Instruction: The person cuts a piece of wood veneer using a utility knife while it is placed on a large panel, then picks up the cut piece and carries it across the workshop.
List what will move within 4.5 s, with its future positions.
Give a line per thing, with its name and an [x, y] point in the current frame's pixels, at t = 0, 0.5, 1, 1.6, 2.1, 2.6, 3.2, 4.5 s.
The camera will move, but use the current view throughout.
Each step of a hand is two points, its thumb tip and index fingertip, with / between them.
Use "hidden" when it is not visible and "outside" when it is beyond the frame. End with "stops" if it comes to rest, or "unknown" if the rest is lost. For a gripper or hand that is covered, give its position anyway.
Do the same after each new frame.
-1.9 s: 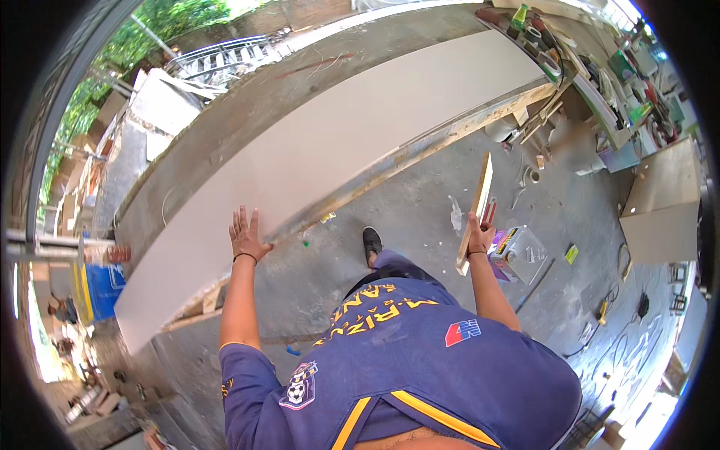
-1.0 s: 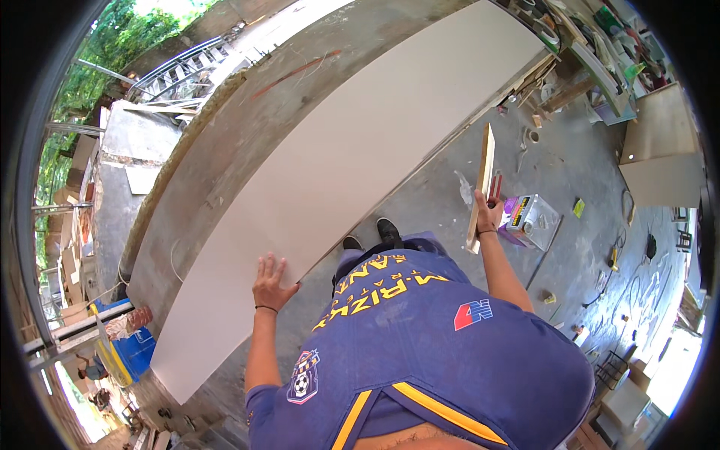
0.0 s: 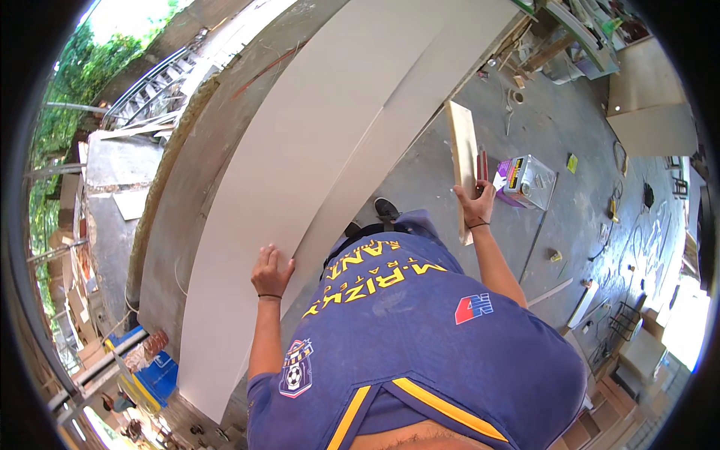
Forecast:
long laminated plywood panel: [287, 180] [296, 160] [307, 135] [281, 143] [289, 146] [279, 159] [287, 201] [304, 178]
short wooden board: [465, 171] [461, 119] [451, 117] [442, 110] [425, 107] [401, 101] [278, 100] [278, 100]
red utility knife: [483, 169] [479, 116] [471, 118] [460, 101] [475, 89] [441, 76] [276, 113] [230, 137]
left hand: [292, 263]/[278, 254] [270, 197]/[243, 184] [231, 166]/[226, 181] [204, 162]/[207, 180] [204, 162]/[206, 182] [206, 164]/[207, 178] [248, 163]/[248, 181] [237, 157]/[239, 173]
right hand: [454, 188]/[479, 182] [463, 152]/[484, 131] [454, 154]/[474, 134] [449, 144]/[466, 118] [445, 111]/[468, 105] [419, 96]/[435, 93] [294, 130]/[288, 119] [378, 180]/[375, 172]

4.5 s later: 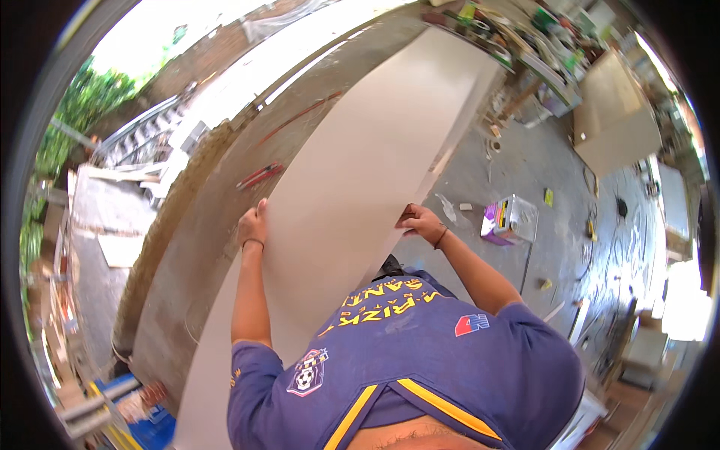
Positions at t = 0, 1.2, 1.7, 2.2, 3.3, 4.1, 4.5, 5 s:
long laminated plywood panel: [328, 225] [320, 252] [322, 256] [302, 296] [251, 358] [240, 375] [233, 387] [227, 365]
left hand: [265, 199]/[260, 217] [265, 210]/[262, 229] [275, 213]/[271, 227] [277, 206]/[275, 217] outside/[277, 444] [214, 370]/[206, 353] [224, 397]/[212, 379] [241, 414]/[238, 398]
right hand: [403, 223]/[398, 217] [400, 214]/[425, 182] [390, 260]/[377, 233] [390, 260]/[356, 242] [371, 218]/[340, 226] [391, 225]/[360, 236] [382, 174]/[350, 185] [293, 173]/[268, 168]

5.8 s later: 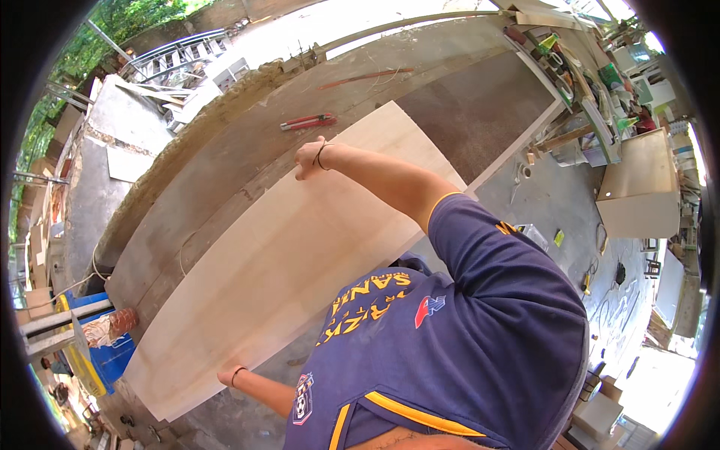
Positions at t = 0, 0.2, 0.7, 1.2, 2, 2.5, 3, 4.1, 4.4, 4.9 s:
long laminated plywood panel: [287, 247] [283, 252] [292, 249] [318, 213] stops
short wooden board: [469, 193] [469, 193] [469, 193] [469, 193] [457, 205] stops
red utility knife: [308, 121] [308, 121] [308, 121] [308, 121] [308, 121] [298, 126] [307, 121] [463, 159] [477, 158] [475, 152]
left hand: [211, 369]/[216, 359] [212, 372]/[216, 363] [208, 367]/[214, 377] [333, 206]/[309, 191] [406, 157]/[397, 142] [318, 126]/[300, 122] [325, 121]/[306, 123] [405, 154]/[392, 140] [393, 143]/[377, 131] [390, 142]/[377, 130]
right hand: [300, 178]/[299, 166] [296, 185]/[295, 175] [305, 185]/[299, 172] [466, 193]/[468, 182] [448, 209]/[453, 196] [450, 209]/[457, 197] [452, 208]/[460, 196] [464, 164]/[452, 163] [471, 187]/[468, 162] [475, 171]/[466, 158]

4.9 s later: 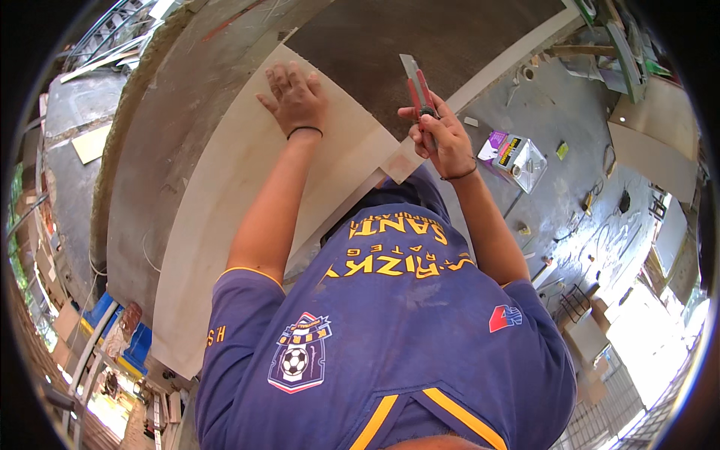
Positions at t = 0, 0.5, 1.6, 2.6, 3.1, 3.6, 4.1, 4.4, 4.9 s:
red utility knife: [421, 97] [383, 69] [300, 52] [322, 67] [357, 94] [380, 118] [404, 140] [416, 148] [433, 167]
right hand: [427, 116]/[419, 90] [387, 82]/[379, 77] [310, 74]/[318, 61] [338, 83]/[343, 72] [368, 108]/[370, 97] [392, 134]/[396, 122] [408, 157]/[416, 143] [423, 168]/[428, 152] [437, 184]/[441, 167]

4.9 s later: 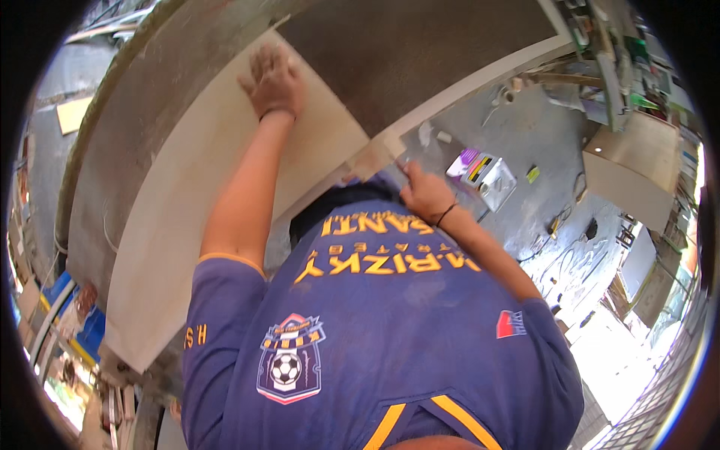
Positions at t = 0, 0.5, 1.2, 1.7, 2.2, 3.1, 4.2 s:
red utility knife: [402, 168] [387, 110] [297, 38] [297, 39] [297, 38] [329, 71] [392, 151]
right hand: [404, 187]/[410, 171] [392, 128]/[393, 110] [304, 53]/[315, 46] [306, 52]/[316, 45] [303, 52]/[314, 43] [342, 89]/[348, 80] [399, 168]/[403, 154]

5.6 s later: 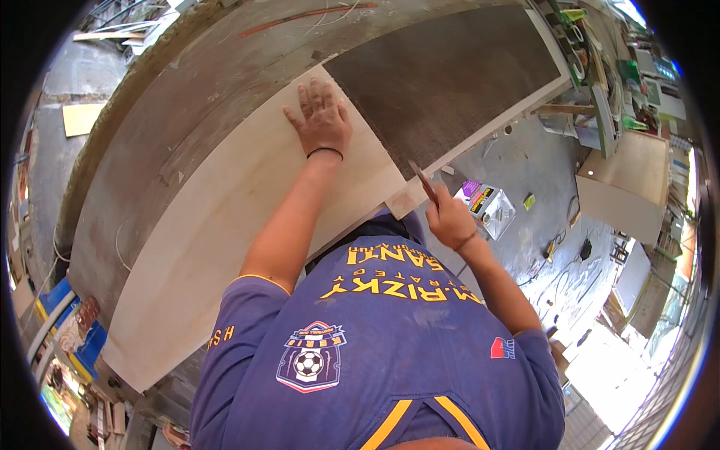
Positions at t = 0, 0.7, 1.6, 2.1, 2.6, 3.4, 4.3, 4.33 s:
red utility knife: [426, 184] [341, 78] [360, 106] [400, 162] [425, 201] [483, 120] [507, 97] [508, 96]
dark brown veneer piece: [444, 81] [444, 81] [444, 81] [444, 81] [444, 81] [468, 83] [496, 79] [496, 78]
right hand: [432, 206]/[434, 189] [344, 98]/[356, 86] [374, 122]/[376, 114] [410, 181]/[413, 167] [430, 220]/[433, 207] [468, 123]/[476, 120] [488, 103]/[493, 94] [489, 103]/[494, 94]

